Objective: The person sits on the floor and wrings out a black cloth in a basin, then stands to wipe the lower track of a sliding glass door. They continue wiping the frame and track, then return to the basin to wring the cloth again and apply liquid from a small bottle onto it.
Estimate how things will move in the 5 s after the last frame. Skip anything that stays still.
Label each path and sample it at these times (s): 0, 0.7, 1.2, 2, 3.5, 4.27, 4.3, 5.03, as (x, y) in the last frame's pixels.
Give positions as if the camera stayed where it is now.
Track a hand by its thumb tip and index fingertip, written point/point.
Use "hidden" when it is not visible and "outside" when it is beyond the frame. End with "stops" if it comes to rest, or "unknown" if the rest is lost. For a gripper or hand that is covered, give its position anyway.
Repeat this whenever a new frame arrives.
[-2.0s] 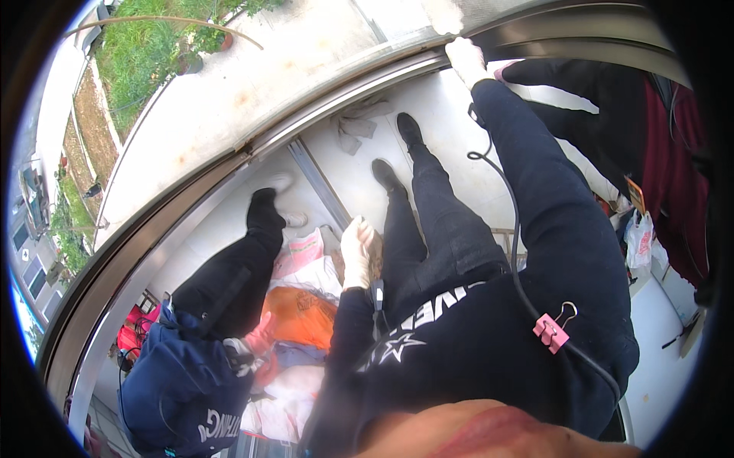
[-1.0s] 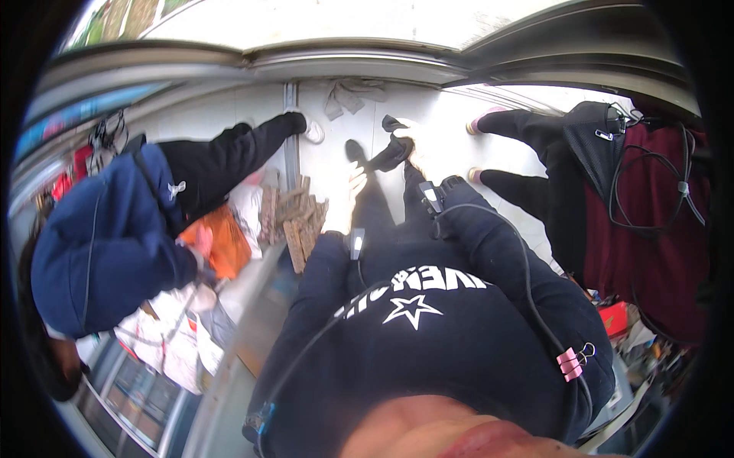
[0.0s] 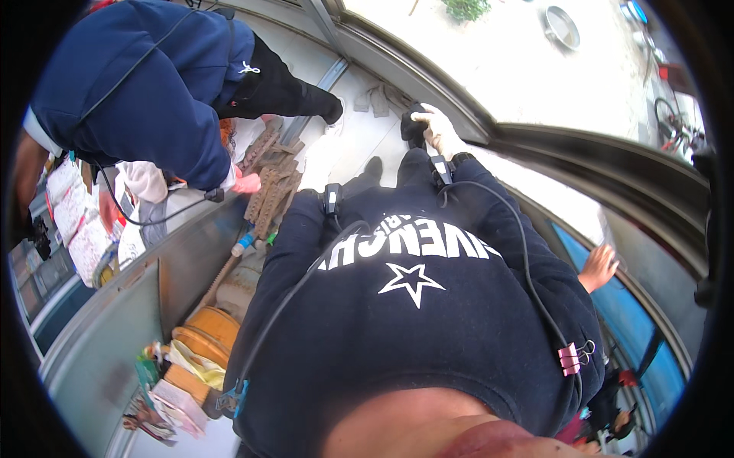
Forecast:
black cloth: (412, 126) (432, 107) (426, 105) (394, 88) (406, 68) (465, 111) (464, 109) (452, 107)
left hand: (339, 147)/(339, 137) (395, 95)/(406, 97) (367, 100)/(378, 99) (341, 102)/(352, 98) (297, 172)/(303, 177) (298, 181)/(303, 187) (299, 181)/(304, 187) (309, 167)/(314, 172)
right hand: (414, 116)/(413, 106) (428, 96)/(422, 90) (431, 98)/(427, 90) (389, 87)/(399, 76) (411, 76)/(408, 63) (467, 114)/(466, 113) (465, 114)/(464, 111) (457, 115)/(455, 104)

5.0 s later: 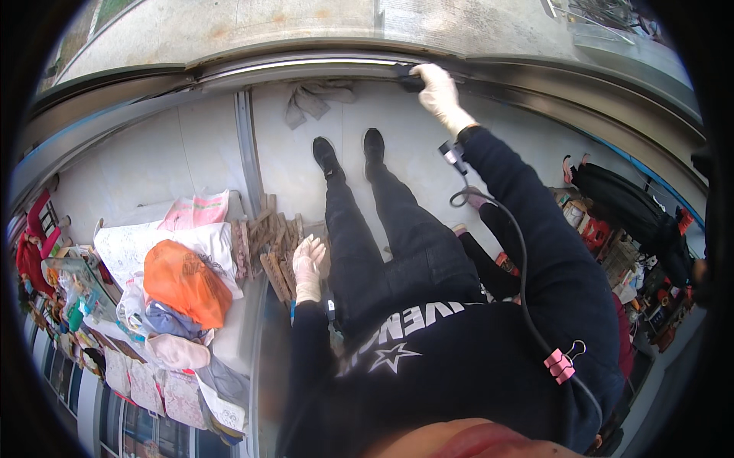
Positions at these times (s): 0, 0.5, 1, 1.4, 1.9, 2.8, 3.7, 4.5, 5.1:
black cloth: (411, 78) (328, 198) (321, 179) (292, 163) (335, 162) (346, 278) (287, 287) (388, 271) (382, 289)
left hand: (304, 240)/(311, 237) (304, 198)/(306, 185) (303, 186)/(303, 176) (268, 189)/(284, 169) (332, 174)/(337, 167) (342, 283)/(335, 271) (276, 302)/(285, 284) (387, 279)/(393, 270) (381, 295)/(385, 292)
right hand: (423, 85)/(413, 73) (339, 205)/(322, 178) (321, 154)/(326, 151) (299, 146)/(296, 151) (349, 142)/(345, 142) (327, 205)/(324, 198) (255, 274)/(252, 262) (220, 264)/(229, 254) (216, 214)/(218, 209)

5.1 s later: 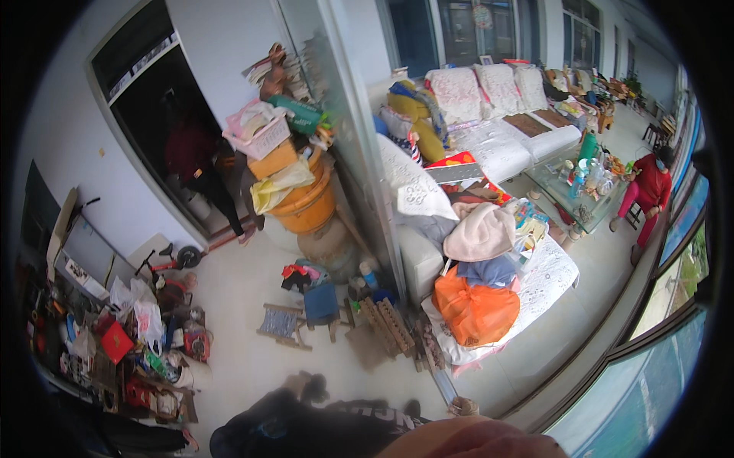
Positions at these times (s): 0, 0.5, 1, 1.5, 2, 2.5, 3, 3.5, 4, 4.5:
black cloth: (313, 387) (323, 383) (322, 387) (318, 387) (299, 397) (277, 418) (264, 434) (255, 425) (231, 377) (235, 374)
red and black fabric bundle: (295, 276) (295, 276) (295, 276) (295, 276) (295, 276) (295, 276) (295, 276) (295, 276) (294, 278) (274, 289)
left hand: (312, 385)/(309, 382) (324, 385)/(324, 382) (323, 389)/(330, 383) (314, 387)/(319, 381) (293, 408)/(295, 394) (268, 412)/(273, 414) (258, 437)/(262, 437) (248, 426)/(247, 421) (221, 377)/(225, 379) (224, 374)/(228, 374)
right hand: (456, 399)/(454, 403) (456, 405)/(457, 407) (449, 410)/(448, 409) (459, 417)/(459, 417) (442, 410)/(441, 407) (410, 392)/(409, 395) (361, 380)/(363, 382) (339, 351)/(341, 353) (307, 275)/(310, 273) (277, 295)/(282, 290)

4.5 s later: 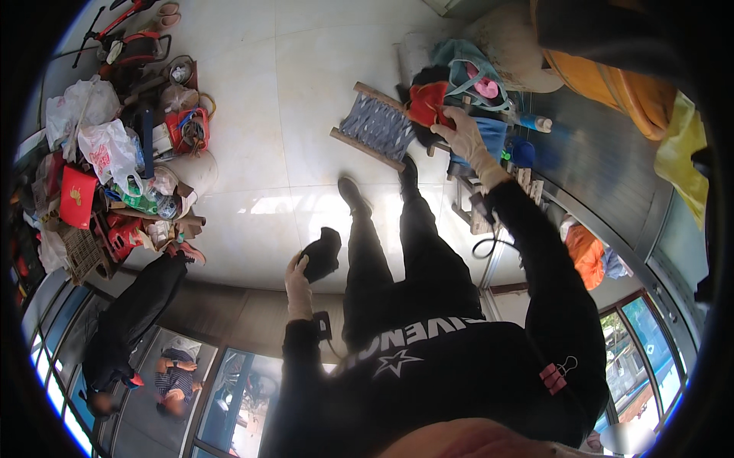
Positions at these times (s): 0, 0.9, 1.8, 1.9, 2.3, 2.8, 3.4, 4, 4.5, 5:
black cloth: (321, 254) (285, 284) (276, 277) (285, 283) (344, 255) (363, 248) (396, 269) (411, 272) (412, 275) (334, 245)
light grey rag: hidden hidden (448, 282) (448, 282) (448, 282) (449, 283) (448, 273) (454, 299) (452, 311) (382, 287)
red and black fabric bundle: (428, 105) (458, 138) (484, 87) stops
left hand: (305, 259)/(305, 251) (271, 278)/(277, 272) (268, 272)/(268, 265) (279, 275)/(280, 272) (345, 255)/(341, 245) (365, 251)/(361, 244) (401, 272)/(395, 262) (409, 274)/(411, 264) (408, 276)/(411, 269) (347, 264)/(344, 236)
right hand: (437, 126)/(445, 114) (484, 129)/(481, 120) (417, 282)/(416, 280) (418, 289)/(418, 286) (415, 312)/(414, 309) (445, 299)/(445, 297) (440, 285)/(443, 286) (457, 315)/(461, 310) (452, 322)/(454, 318) (404, 314)/(394, 315)

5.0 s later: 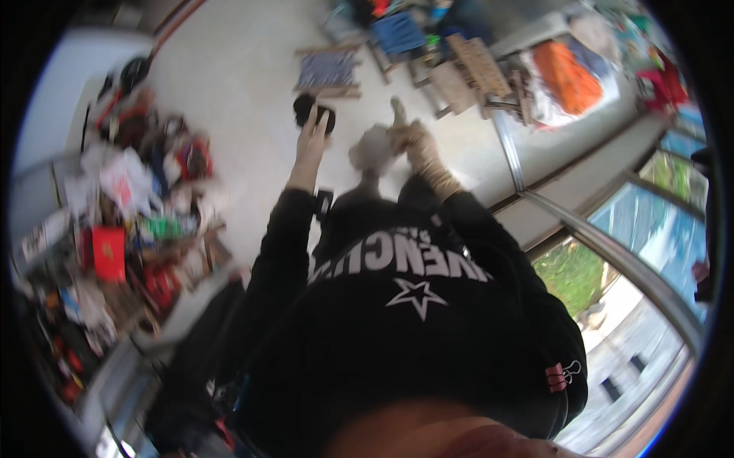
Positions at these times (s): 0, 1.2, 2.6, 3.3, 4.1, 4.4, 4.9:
black cloth: (312, 113) (216, 131) (223, 7) (183, 2) outside outside outside
light grey rag: (377, 144) (259, 127) (144, 97) (137, 104) (131, 30) (135, 13) (122, 7)
left hand: (328, 120)/(319, 109) (242, 129)/(217, 127) (130, 98)/(130, 100) (127, 102)/(129, 105) (124, 27)/(125, 29) (128, 10)/(129, 11) (114, 6)/(116, 6)
right hand: (404, 145)/(394, 145) (244, 108)/(234, 110) (217, 5)/(219, 9) outside/(183, 1) outside outside outside

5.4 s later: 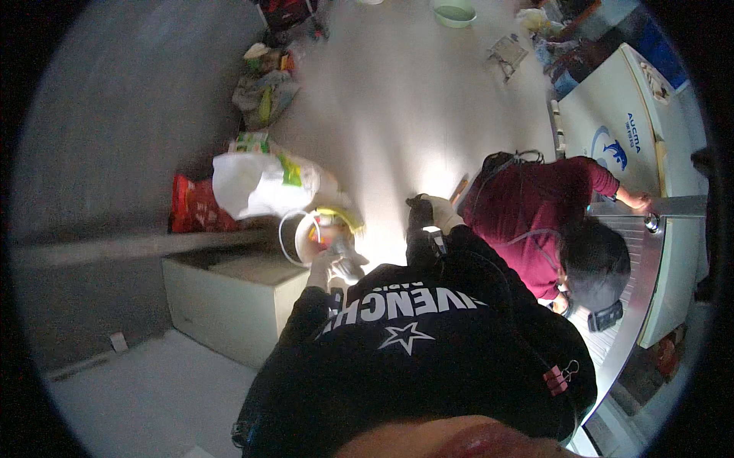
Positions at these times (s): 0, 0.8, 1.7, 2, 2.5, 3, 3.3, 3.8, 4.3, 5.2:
black cloth: (420, 213) (468, 70) (543, 0) outside outside (563, 9) outside outside (524, 4) (525, 7)
light grey rag: (347, 261) (338, 98) (437, 11) (461, 0) outside outside outside outside outside outside
left hand: (340, 257)/(339, 249) (331, 97)/(330, 100) (432, 6)/(427, 8) outside outside outside outside outside outside outside
right hand: (420, 195)/(414, 197) (484, 120)/(477, 119) (542, 46)/(537, 47) (541, 35)/(535, 37) (534, 10)/(531, 13) (564, 35)/(561, 36) (533, 9)/(530, 12) (523, 18)/(520, 19) (511, 27)/(514, 31) (519, 50)/(518, 51)

